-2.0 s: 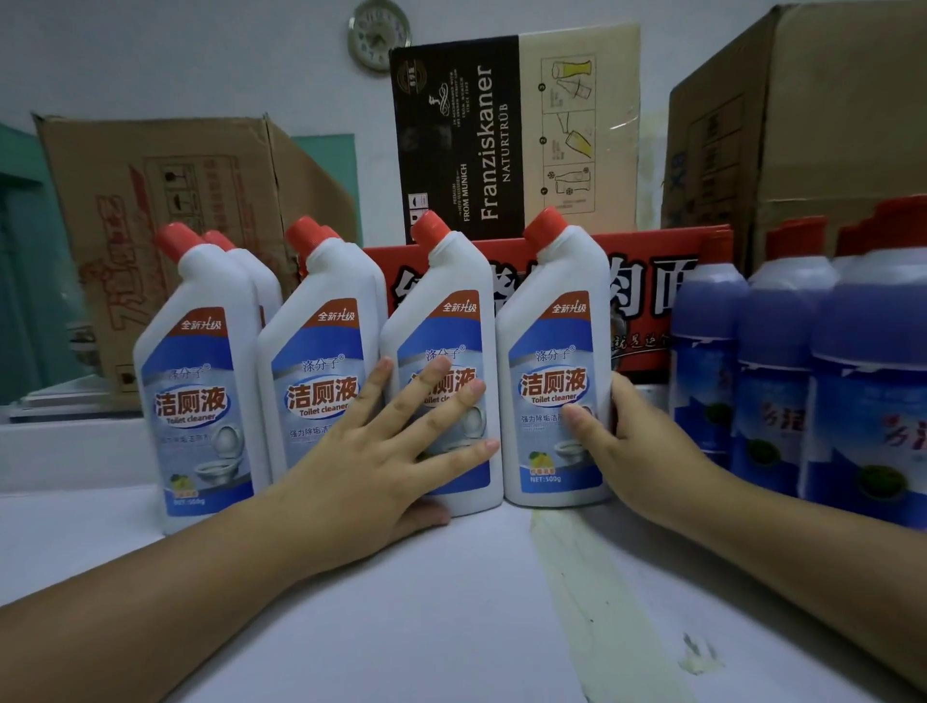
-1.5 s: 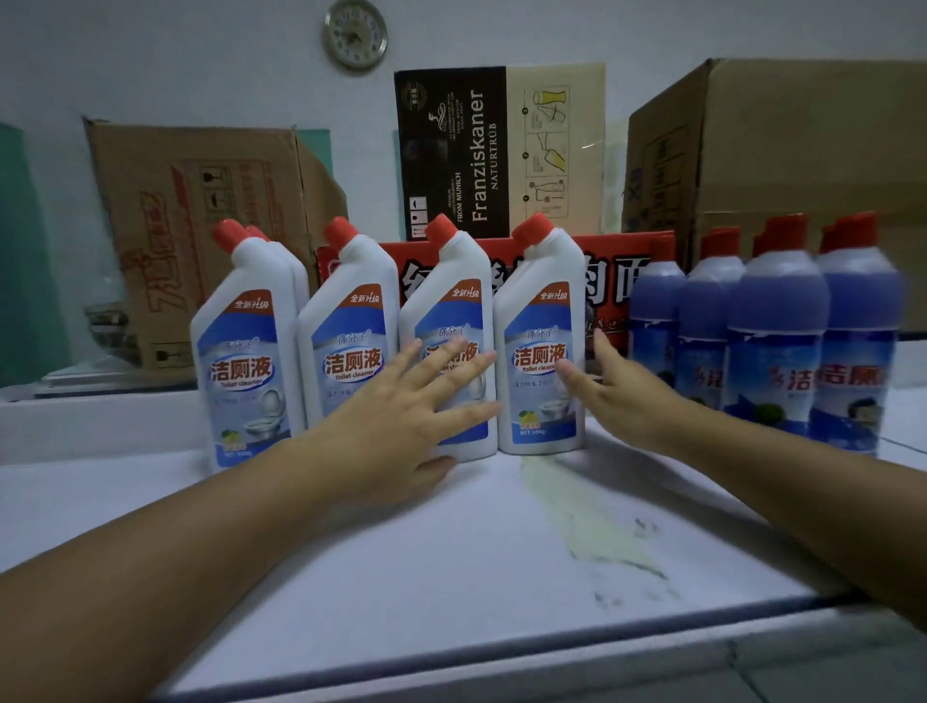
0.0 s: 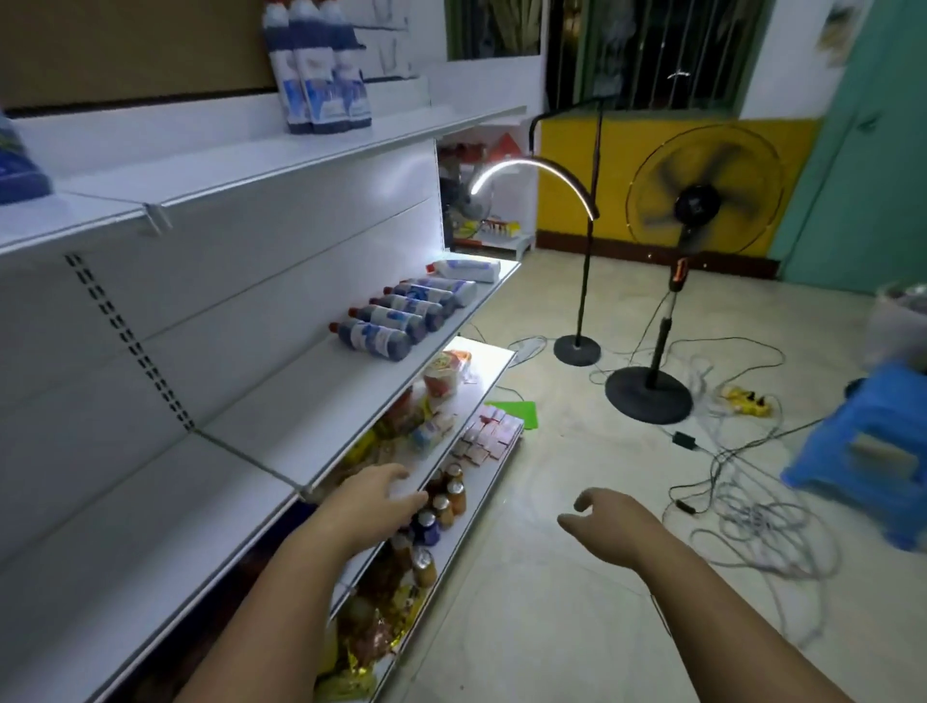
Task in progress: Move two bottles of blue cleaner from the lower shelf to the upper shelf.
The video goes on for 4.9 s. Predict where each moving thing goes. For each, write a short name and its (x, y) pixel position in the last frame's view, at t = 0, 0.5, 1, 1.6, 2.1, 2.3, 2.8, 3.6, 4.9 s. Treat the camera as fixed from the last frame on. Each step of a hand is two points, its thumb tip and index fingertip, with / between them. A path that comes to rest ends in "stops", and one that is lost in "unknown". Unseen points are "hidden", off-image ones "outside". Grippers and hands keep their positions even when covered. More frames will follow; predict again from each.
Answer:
blue cleaner bottle with red cap: (374, 339) (374, 339) (374, 339) (374, 339) (374, 338) (374, 342) (366, 335) (451, 279) (339, 28)
blue cleaner bottle with red cap: (391, 320) (391, 320) (391, 320) (391, 320) (391, 320) (392, 322) (384, 332) (478, 251) (397, 8)
left hand: (429, 491)/(412, 465) (466, 336)/(460, 332) (466, 303)/(449, 303) (400, 299)/(397, 302) (393, 322)/(384, 343) (391, 324)/(380, 345) (388, 321)/(372, 327) (488, 282)/(450, 272) (384, 56)/(343, 18)
right hand: (561, 508)/(575, 496) (582, 356)/(597, 354) (554, 292)/(559, 294) (482, 271)/(484, 274) (408, 291)/(405, 296) (403, 310)/(396, 310) (386, 329)/(387, 330) (505, 268)/(479, 249) (406, 48)/(401, 17)

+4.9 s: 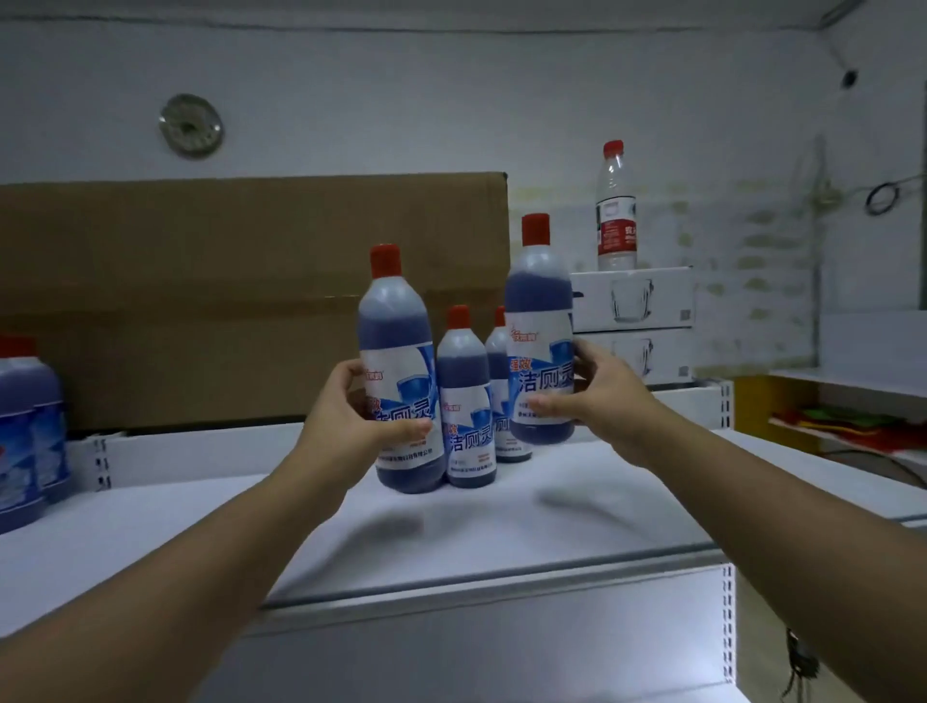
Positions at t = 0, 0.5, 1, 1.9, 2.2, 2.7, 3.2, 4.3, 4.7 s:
blue cleaner bottle with red cap: (401, 374) (405, 420) (401, 417) (395, 399) stops
blue cleaner bottle with red cap: (540, 335) (519, 380) (518, 393) (520, 429) stops
blue cleaner bottle with red cap: outside outside outside outside outside outside outside outside (466, 393)
blue cleaner bottle with red cap: outside outside outside outside outside outside outside outside (575, 373)
left hand: (430, 422)/(390, 367) (429, 464)/(394, 407) (429, 475)/(397, 413) outside/(538, 680) outside outside outside outside/(569, 694) (511, 436)/(455, 370)
right hand: (522, 398)/(540, 347) (507, 429)/(521, 384) (508, 449)/(518, 400) (597, 662)/(595, 689) outside outside outside outside/(749, 694) (565, 431)/(575, 367)

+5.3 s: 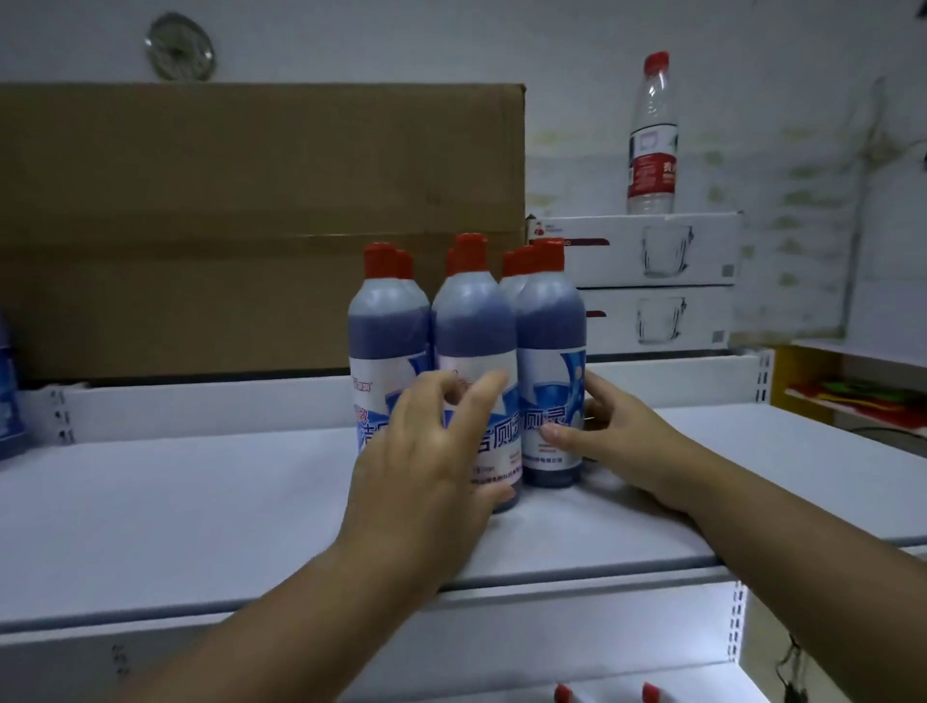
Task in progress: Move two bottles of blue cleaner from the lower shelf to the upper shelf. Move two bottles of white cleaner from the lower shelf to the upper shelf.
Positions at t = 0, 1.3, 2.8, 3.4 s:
blue cleaner bottle with red cap: (477, 373) (465, 395) (465, 395) hidden
white angled-neck toilet cleaner bottle: (653, 694) (653, 694) outside outside
left hand: (515, 492)/(496, 362) outside outside unknown
right hand: (534, 431)/(543, 368) outside outside outside

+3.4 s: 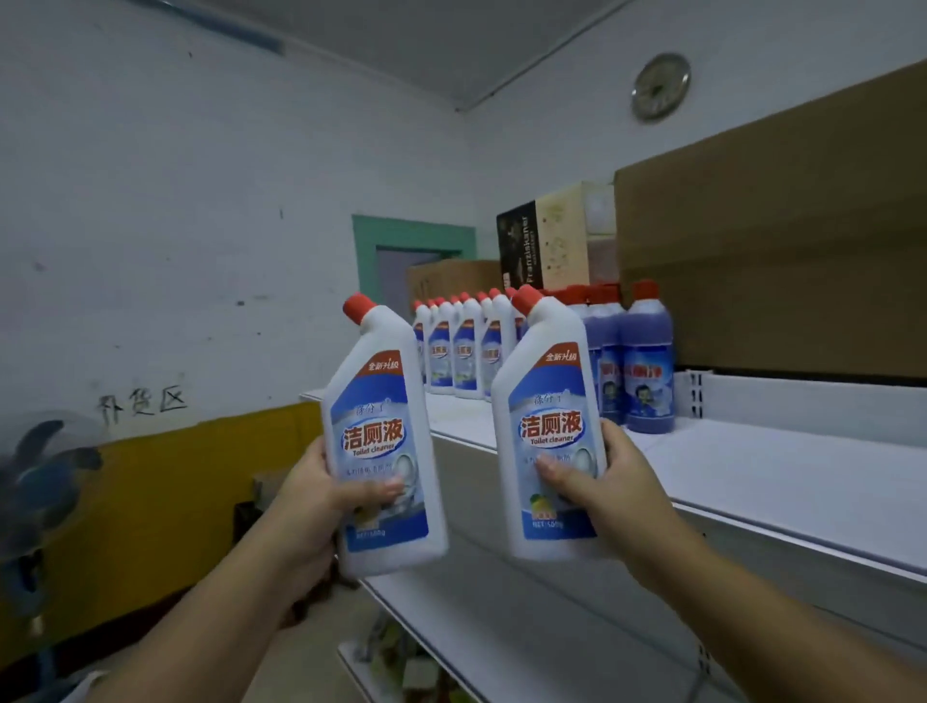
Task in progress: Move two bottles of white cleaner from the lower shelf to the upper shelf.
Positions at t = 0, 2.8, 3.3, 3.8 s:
white angled-neck toilet cleaner bottle: (382, 442) hidden hidden (421, 353)
white angled-neck toilet cleaner bottle: (552, 428) (505, 373) stops

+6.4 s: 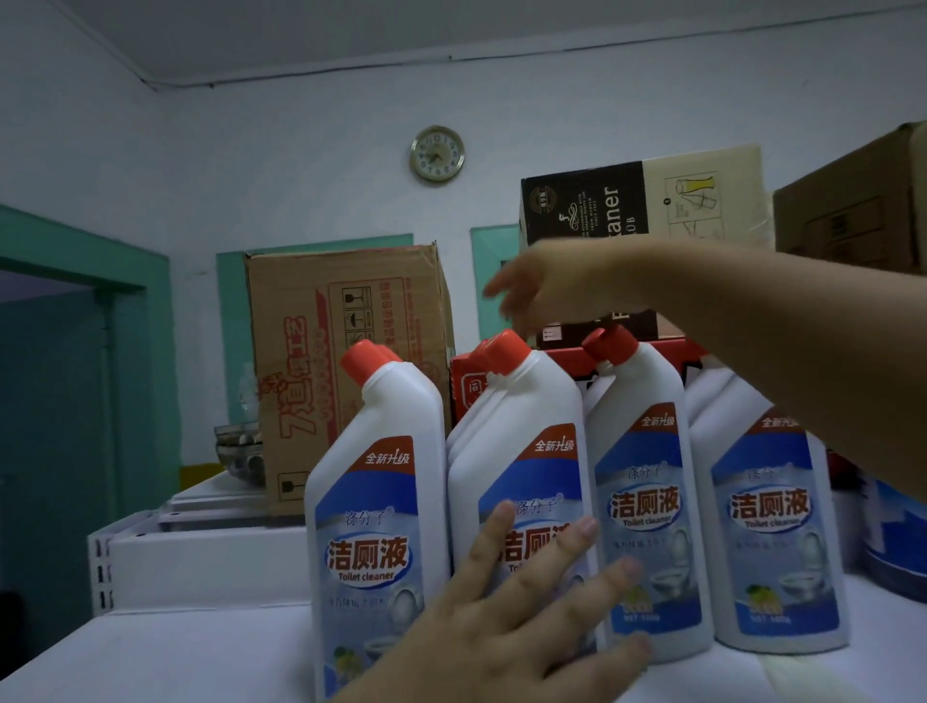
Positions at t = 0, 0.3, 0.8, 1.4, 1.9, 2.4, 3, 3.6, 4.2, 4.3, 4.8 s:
white angled-neck toilet cleaner bottle: (521, 515) (509, 539) (527, 528) stops
white angled-neck toilet cleaner bottle: (768, 507) (768, 507) (768, 507) (768, 507) (768, 507) (784, 491) (773, 487) (761, 484) stops
left hand: (596, 650)/(637, 623) (287, 400)/(286, 355) (391, 675)/(407, 530) (515, 693)/(506, 668) outside (756, 655)/(752, 600) (655, 664)/(688, 627) (737, 631)/(722, 606) (819, 686)/(791, 658) (808, 695)/(781, 674) (808, 699)/(798, 686)
right hand: (515, 333)/(478, 294) (518, 538)/(485, 442) (508, 651)/(464, 586) (559, 635)/(544, 601) (572, 631)/(590, 623) (759, 426)/(792, 362) (745, 574)/(752, 464) (765, 621)/(738, 466) (792, 613)/(787, 570) (791, 615)/(796, 580) (790, 607)/(761, 545)

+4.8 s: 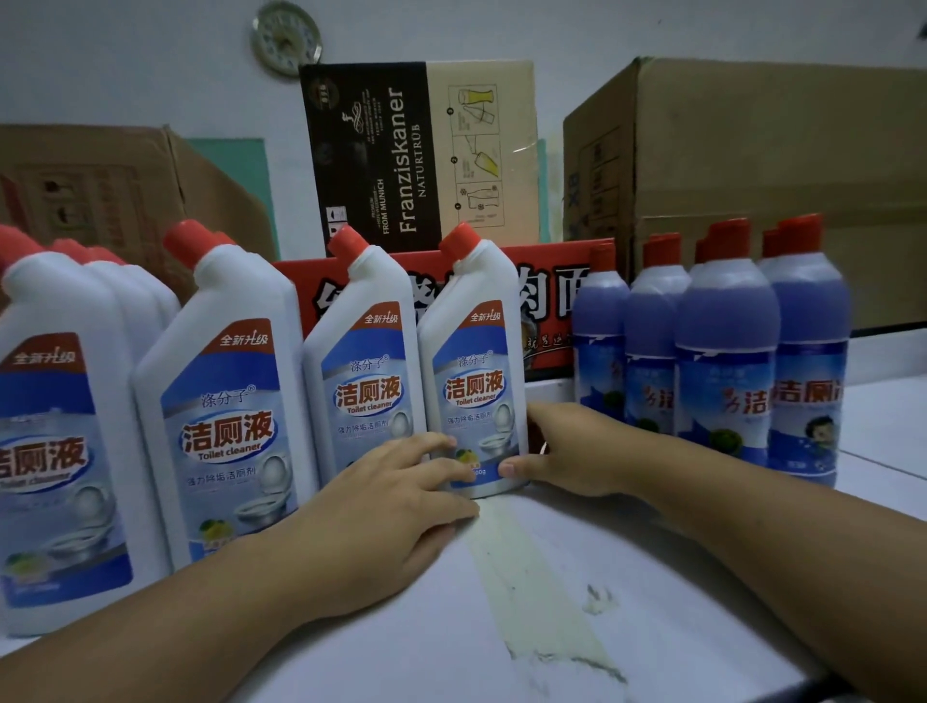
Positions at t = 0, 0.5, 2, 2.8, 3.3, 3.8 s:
bunch of purple cleaner bottles with red caps: (717, 355) (717, 355) hidden (701, 379) (731, 371) (724, 368)
left hand: (464, 520)/(478, 515) (509, 568)/(515, 460) unknown
right hand: (490, 463)/(490, 422) (731, 303)/(725, 336) unknown

